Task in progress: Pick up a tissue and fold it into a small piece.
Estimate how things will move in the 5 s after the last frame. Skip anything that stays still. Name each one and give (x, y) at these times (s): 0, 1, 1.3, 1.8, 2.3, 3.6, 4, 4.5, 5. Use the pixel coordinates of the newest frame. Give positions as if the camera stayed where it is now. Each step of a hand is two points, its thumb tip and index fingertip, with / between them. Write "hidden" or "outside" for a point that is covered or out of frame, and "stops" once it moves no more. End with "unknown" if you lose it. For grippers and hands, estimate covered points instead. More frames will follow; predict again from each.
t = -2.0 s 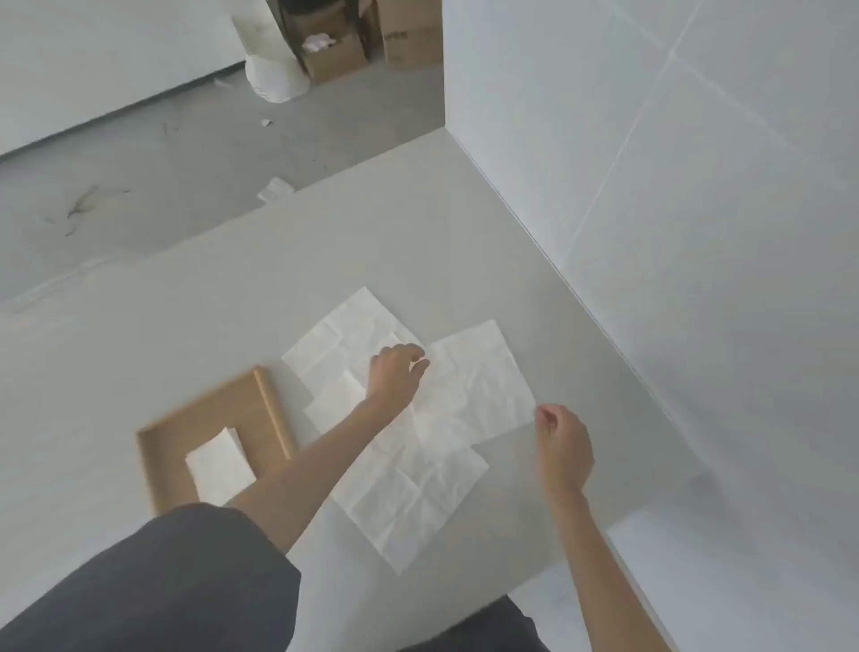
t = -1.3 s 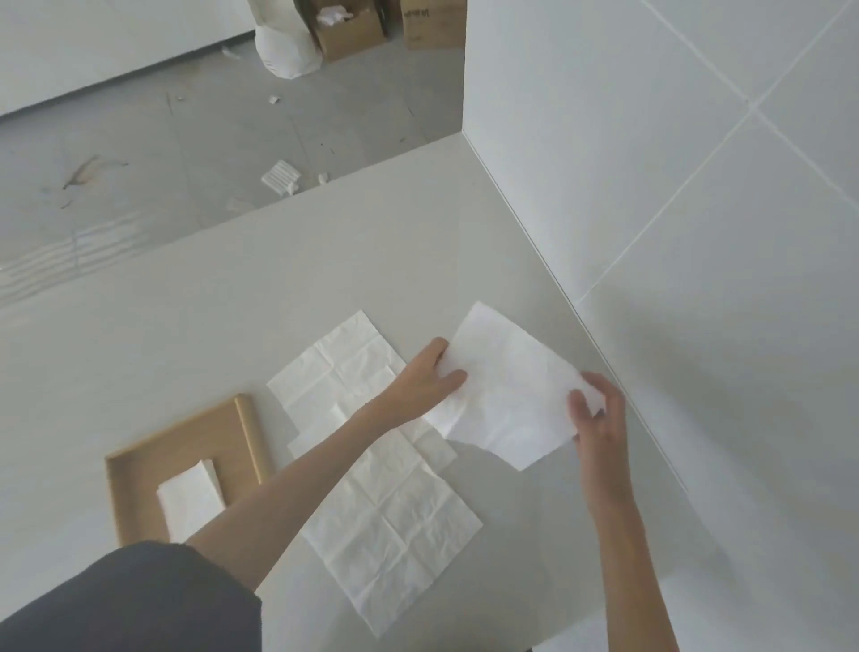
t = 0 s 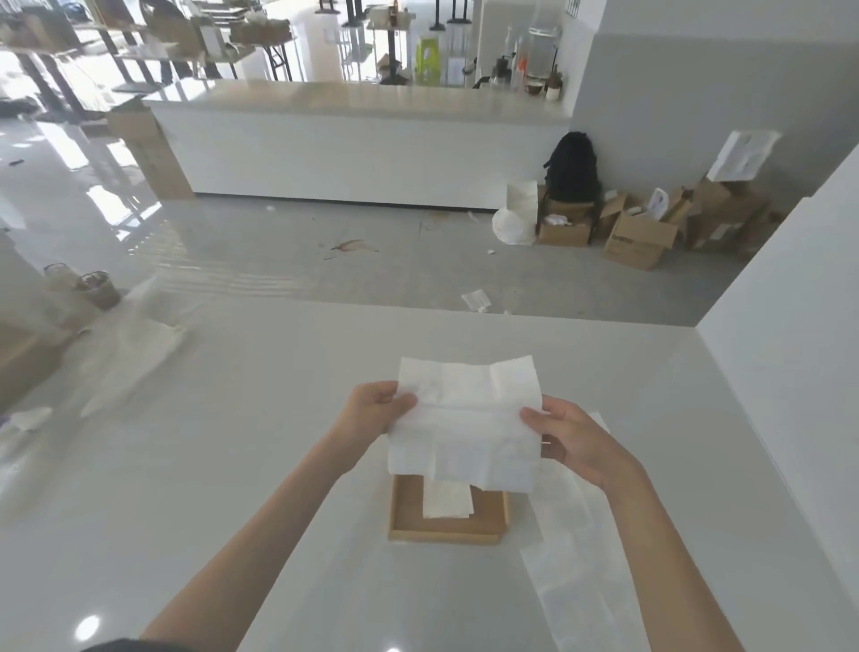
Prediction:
white paper tissue: (467, 422) (510, 334) (501, 326) (483, 332) (519, 331) (481, 321) (481, 322) (489, 307) (493, 305)
left hand: (411, 398)/(421, 401) (431, 302)/(447, 299) (423, 299)/(441, 302) (403, 315)/(417, 300) (502, 341)/(508, 345) (446, 304)/(446, 280) (446, 301)/(450, 286) (444, 277)/(452, 277) (468, 319)/(475, 284)
right hand: (520, 410)/(506, 402) (585, 306)/(579, 293) (593, 296)/(570, 300) (549, 287)/(546, 278) (512, 234)/(497, 229) (518, 299)/(524, 269) (515, 300)/(515, 285) (518, 279)/(522, 266) (515, 287)/(518, 252)

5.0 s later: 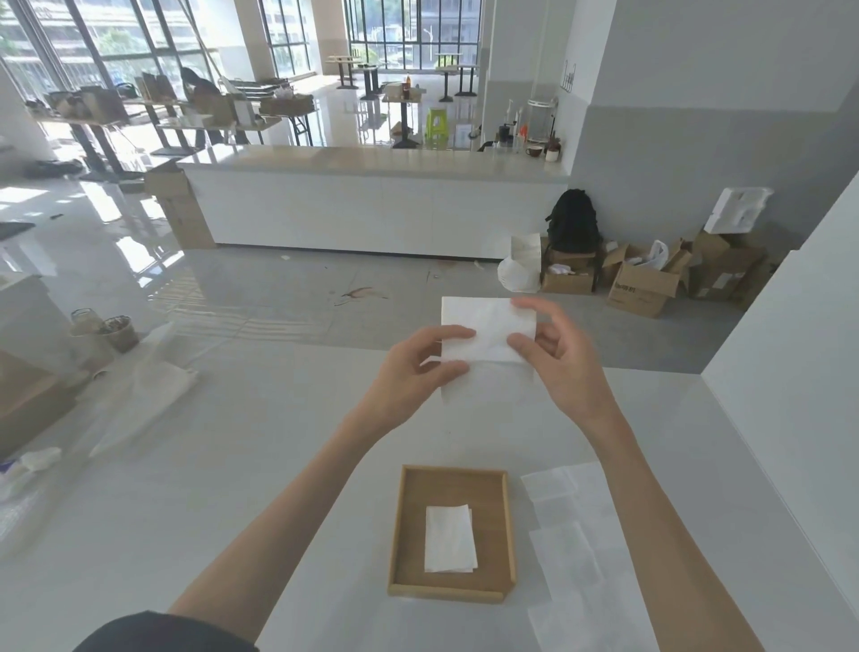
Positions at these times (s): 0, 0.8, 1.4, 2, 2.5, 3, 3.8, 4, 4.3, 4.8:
white paper tissue: (489, 350) (483, 334) (481, 347) (476, 354) (472, 395) (449, 424) (448, 535) stops
left hand: (465, 363)/(471, 330) (449, 335)/(462, 324) (440, 323)/(467, 335) (458, 361)/(465, 342) (443, 441)/(469, 399) (435, 422)/(438, 422) (433, 529)/(430, 539) (433, 531)/(429, 532) (431, 528)/(426, 530) (435, 524)/(428, 523)
right hand: (510, 333)/(511, 301) (501, 343)/(499, 318) (512, 336)/(510, 322) (505, 354)/(501, 343) (490, 378)/(472, 383) (467, 418)/(469, 395) (461, 533)/(462, 502) (464, 533)/(473, 505) (471, 537)/(477, 531) (472, 533)/(480, 531)

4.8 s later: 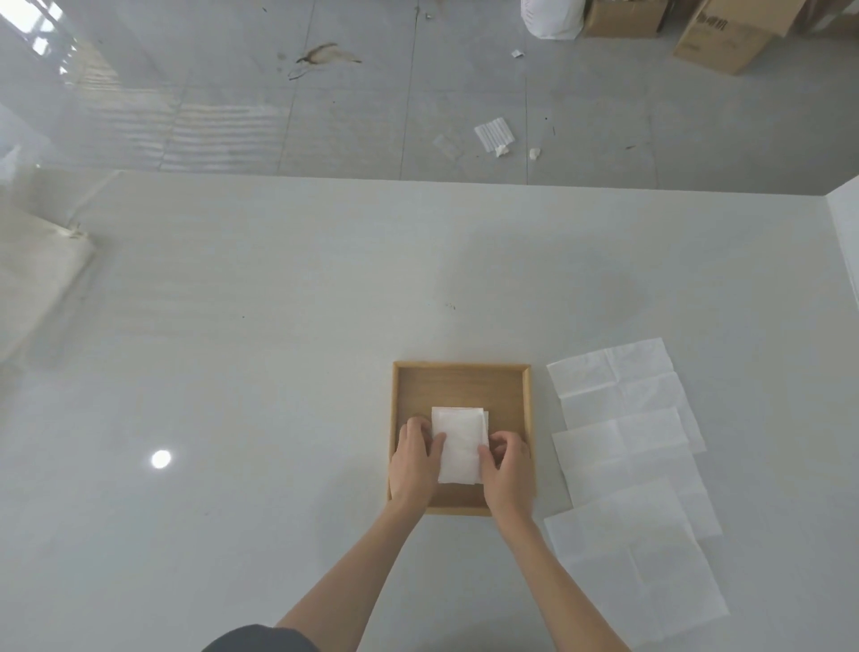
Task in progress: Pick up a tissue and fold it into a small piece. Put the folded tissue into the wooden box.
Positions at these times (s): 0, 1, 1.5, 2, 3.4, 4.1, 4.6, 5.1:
white paper tissue: (635, 563) (651, 581) (723, 621) outside (577, 570) outside (523, 596) (567, 568)
left hand: (439, 434)/(431, 432) (600, 515)/(594, 493) (636, 547)/(636, 536) (598, 524)/(628, 493) (412, 451)/(426, 464) (572, 532)/(580, 502) (475, 474)/(541, 456) (453, 465)/(508, 459)
right hand: (484, 444)/(493, 438) (677, 618)/(693, 627) outside (811, 610)/(807, 567) (708, 460)/(714, 478) (574, 527)/(566, 593) (629, 448)/(588, 432) (661, 443)/(615, 419)

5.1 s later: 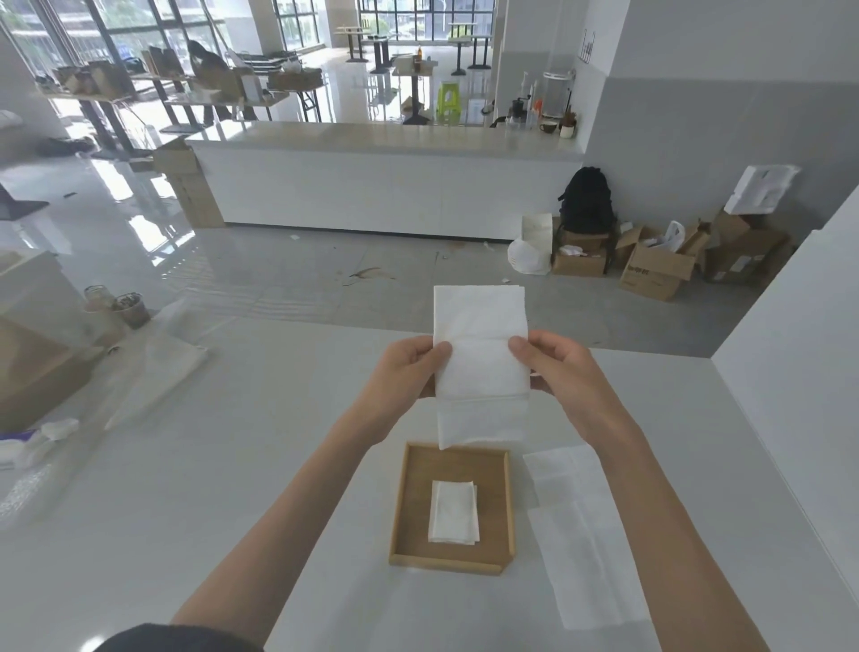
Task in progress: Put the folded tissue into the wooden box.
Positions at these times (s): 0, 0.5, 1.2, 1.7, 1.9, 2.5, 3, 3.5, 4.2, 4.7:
white paper tissue: (481, 366) (496, 370) (484, 359) (482, 363) (491, 350) (496, 357) (494, 357) (487, 354) (476, 369) (462, 359)
left hand: (446, 345)/(466, 356) (450, 336)/(476, 326) (456, 326)/(454, 286) (455, 336)/(443, 287) (458, 350)/(456, 329) (458, 347)/(468, 335) (457, 332)/(469, 336) (447, 355)/(454, 342) (467, 378)/(482, 349) (455, 377)/(466, 336)
right hand: (512, 339)/(501, 338) (530, 329)/(522, 319) (512, 334)/(518, 304) (504, 342)/(505, 318) (511, 336)/(511, 318) (517, 340)/(511, 323) (527, 351)/(506, 344) (519, 343)/(514, 330) (477, 369)/(447, 341) (474, 358)/(440, 325)

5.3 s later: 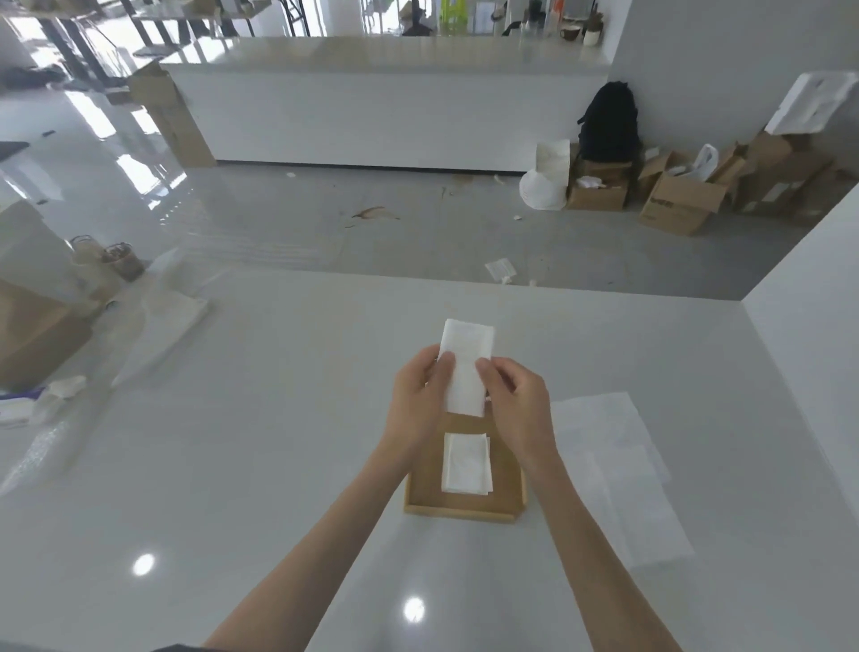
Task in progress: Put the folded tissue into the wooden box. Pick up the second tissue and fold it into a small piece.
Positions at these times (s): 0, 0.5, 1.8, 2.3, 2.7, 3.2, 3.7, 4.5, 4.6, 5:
white paper tissue: (466, 366) (466, 447) (467, 466) (468, 466) (466, 462) stops
white paper tissue: (621, 505) (621, 505) (621, 505) (621, 505) (621, 505) (621, 505) (621, 505) (610, 508) (616, 509) (695, 473)
left hand: (446, 358)/(465, 364) (451, 450)/(445, 414) (450, 476)/(451, 435) (456, 480)/(456, 438) (458, 469)/(449, 437) (446, 448)/(441, 424) (502, 458)/(509, 434) (604, 460)/(599, 442) (604, 461)/(602, 446) (632, 447)/(629, 438)
right hand: (484, 361)/(475, 378) (480, 451)/(489, 412) (474, 475)/(476, 452) (476, 486)/(485, 455) (474, 472)/(487, 445) (476, 446)/(484, 426) (556, 454)/(554, 444) (676, 530)/(681, 529) (683, 525)/(685, 523) (760, 439)/(755, 424)

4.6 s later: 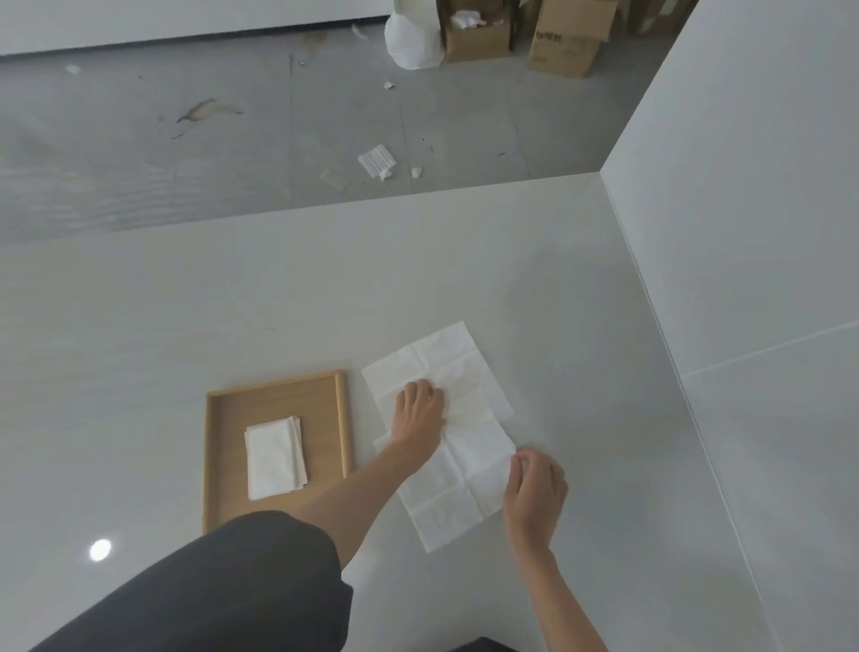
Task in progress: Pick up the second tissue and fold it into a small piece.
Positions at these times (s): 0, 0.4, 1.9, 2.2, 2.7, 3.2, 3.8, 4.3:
white paper tissue: (451, 469) (498, 442) (16, 399) outside outside outside outside outside
left hand: (441, 415)/(439, 397) (439, 420)/(436, 408) outside outside outside outside outside outside
right hand: (519, 470)/(519, 469) (561, 398)/(561, 375) (78, 340)/(92, 323) (107, 309)/(113, 304) outside/(103, 212) outside (29, 183)/outside outside

